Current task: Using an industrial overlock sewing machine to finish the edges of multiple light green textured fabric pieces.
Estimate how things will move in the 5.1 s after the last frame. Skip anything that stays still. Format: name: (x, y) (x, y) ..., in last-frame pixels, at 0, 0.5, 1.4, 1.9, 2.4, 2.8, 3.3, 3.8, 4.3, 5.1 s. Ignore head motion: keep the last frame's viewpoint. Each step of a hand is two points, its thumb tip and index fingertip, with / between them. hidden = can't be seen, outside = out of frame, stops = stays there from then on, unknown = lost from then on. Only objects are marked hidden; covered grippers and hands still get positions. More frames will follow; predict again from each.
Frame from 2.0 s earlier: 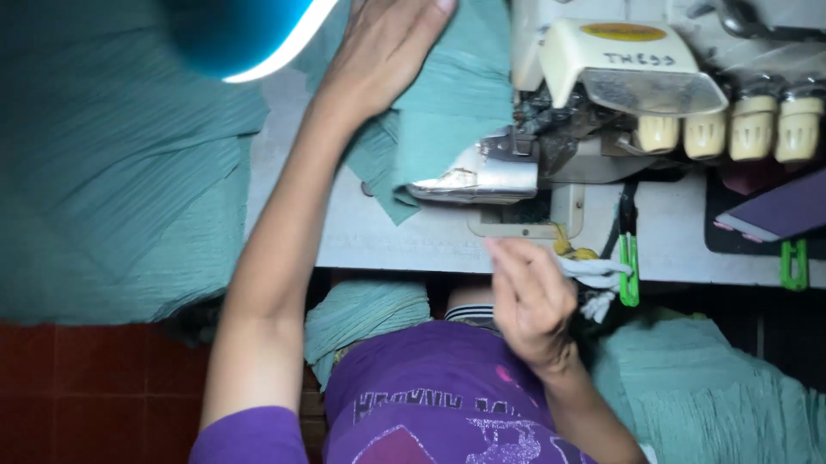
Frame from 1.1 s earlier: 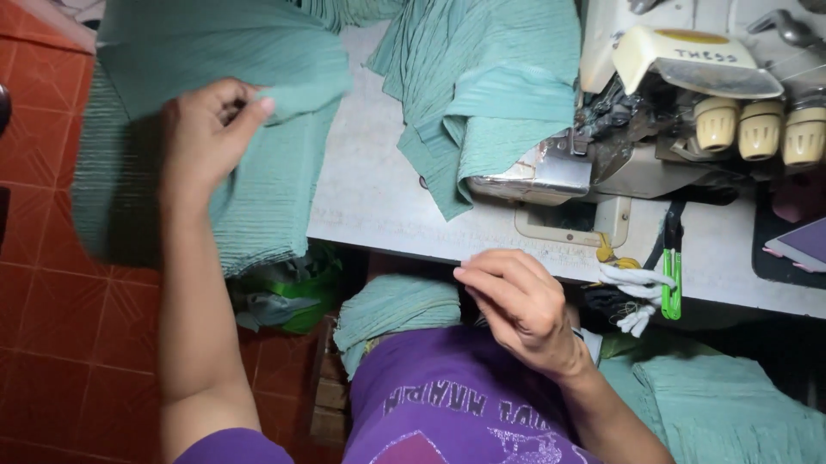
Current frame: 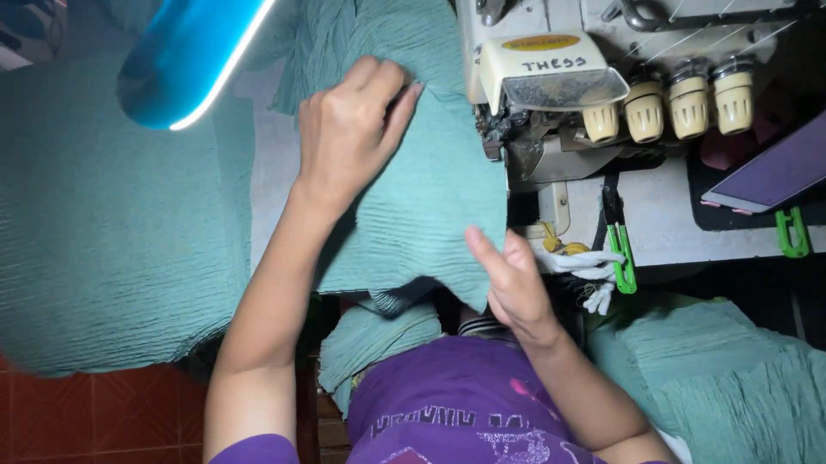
light green fabric strip: hidden hidden (381, 330) (384, 348) (346, 204) (414, 183) (451, 183) (438, 184) (442, 171) (431, 167)
left hand: (416, 92)/(403, 97) (377, 320)/(380, 315) (371, 342)/(364, 343) (365, 348)/(369, 313) (337, 249)/(269, 173) (376, 202)/(366, 166) (463, 153)/(447, 158) (457, 157)/(441, 162) (459, 135)/(439, 141) (462, 171)/(447, 170)
right hand: (476, 229)/(461, 227) (458, 325)/(471, 326) (408, 315)/(404, 312) (424, 330)/(405, 330) (472, 257)/(465, 246) (464, 200)/(473, 161) (497, 225)/(509, 215) (467, 248)/(462, 221) (473, 233)/(470, 210) (478, 232)/(469, 212)

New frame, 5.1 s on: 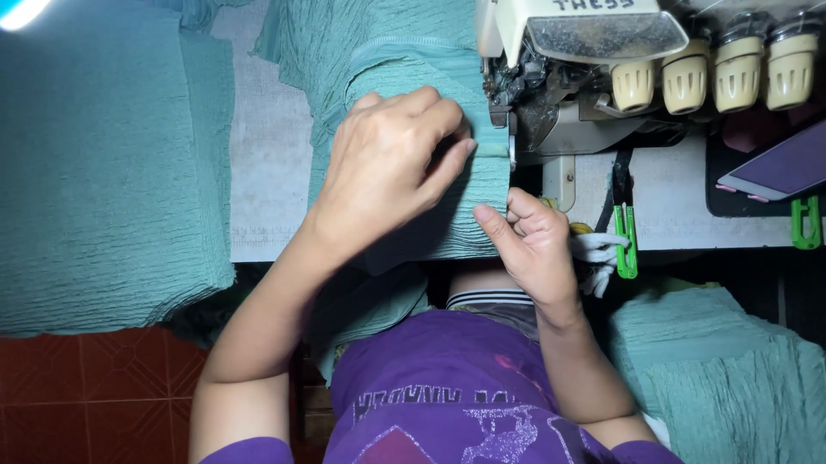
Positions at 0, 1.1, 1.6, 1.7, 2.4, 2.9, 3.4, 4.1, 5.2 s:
light green crinkled fabric panel: (426, 174) (407, 168) (428, 155) (422, 153) (417, 63) (405, 36) stops
light green fabric strip: (432, 135) (397, 145) (375, 30) (359, 25) hidden hidden hidden hidden hidden
light green fabric strip: hidden hidden hidden hidden (373, 298) (373, 298) (364, 316) (433, 145) (457, 150)
left hand: (467, 142)/(450, 140) (483, 165)/(500, 131) (449, 90)/(463, 29) (448, 70)/outside outside (357, 331)/(360, 321) (363, 304)/(356, 307) (385, 133)/(369, 113) (498, 105)/(476, 105)
right hand: (479, 210)/(470, 188) (473, 236)/(479, 229) (477, 232)/(490, 207) (475, 229)/(486, 200) (479, 183)/(478, 146) (412, 277)/(419, 271) (376, 307)/(364, 284) (517, 142)/(521, 134) (569, 165)/(553, 143)

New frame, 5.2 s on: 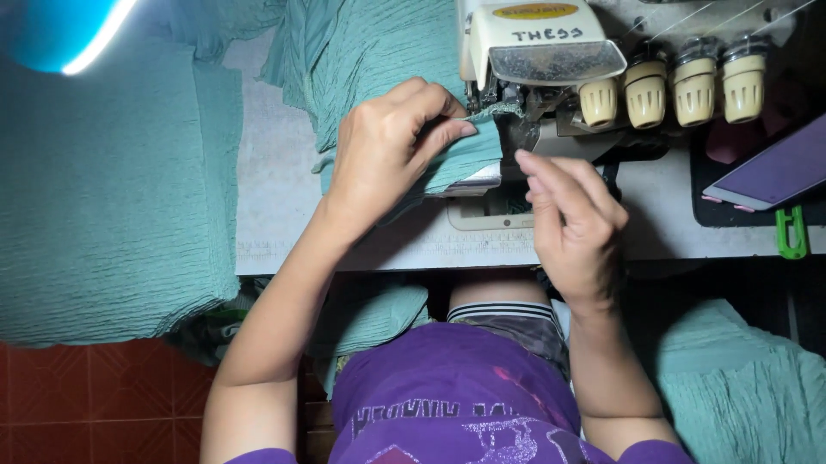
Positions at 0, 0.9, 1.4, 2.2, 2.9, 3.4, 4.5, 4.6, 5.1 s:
light green crinkled fabric panel: (387, 64) (387, 64) (387, 57) (350, 67) (344, 45) stops
light green fabric strip: (439, 165) (433, 161) (431, 158) (381, 118) (407, 101) (407, 101) hidden hidden hidden
light green crinkled fabric panel: (103, 193) (103, 193) (103, 193) (103, 193) (77, 204) (259, 188) (398, 215) stops
left hand: (471, 124)/(452, 124) (466, 132)/(453, 136) (441, 138)/(452, 116) (291, 48)/(280, 18) (55, 251)/(66, 261) (334, 329)/(314, 326) (368, 323)/(369, 312) (354, 347)/(349, 333) (358, 344)/(353, 343)
right hand: (540, 176)/(523, 157) (521, 167)/(485, 156) (529, 163)/(483, 148) (445, 294)/(422, 282) (276, 293)/(253, 294) (250, 109)/(231, 95) (428, 294)/(433, 289) (418, 304)/(422, 297) (383, 345)/(373, 303)

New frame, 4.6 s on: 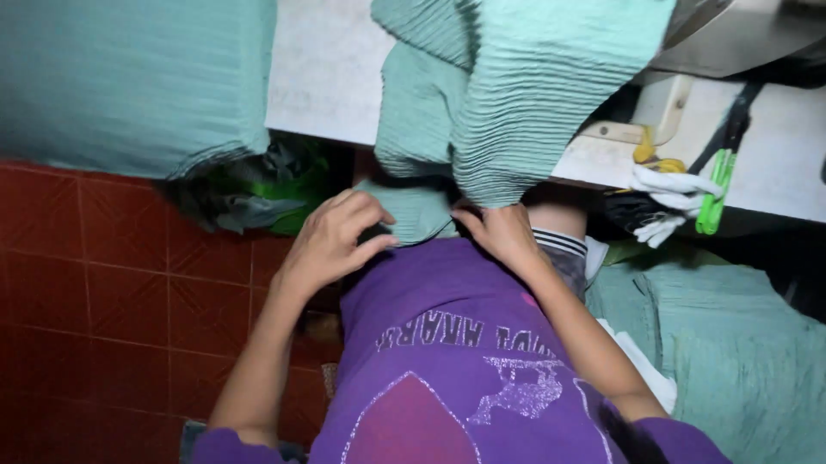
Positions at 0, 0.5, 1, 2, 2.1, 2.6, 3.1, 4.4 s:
light green crinkled fabric panel: (516, 97) (516, 97) (516, 97) (516, 97) (516, 97) (516, 97) (546, 78) (550, 62)
light green fabric strip: (413, 210) (400, 218) (469, 185) (523, 95) (492, 43) (511, 15) (550, 60) (559, 31)
left hand: (398, 243)/(394, 227) (394, 243)/(389, 240) (440, 164)/(409, 190) (650, 99)/(670, 63) (607, 51)/outside outside outside outside
right hand: (459, 215)/(463, 209) (424, 249)/(420, 202) (540, 203)/(535, 169) (534, 169)/(557, 76) (544, 149)/(547, 112) (636, 62)/(621, 71) (609, 102)/(612, 90) (592, 119)/(597, 105)

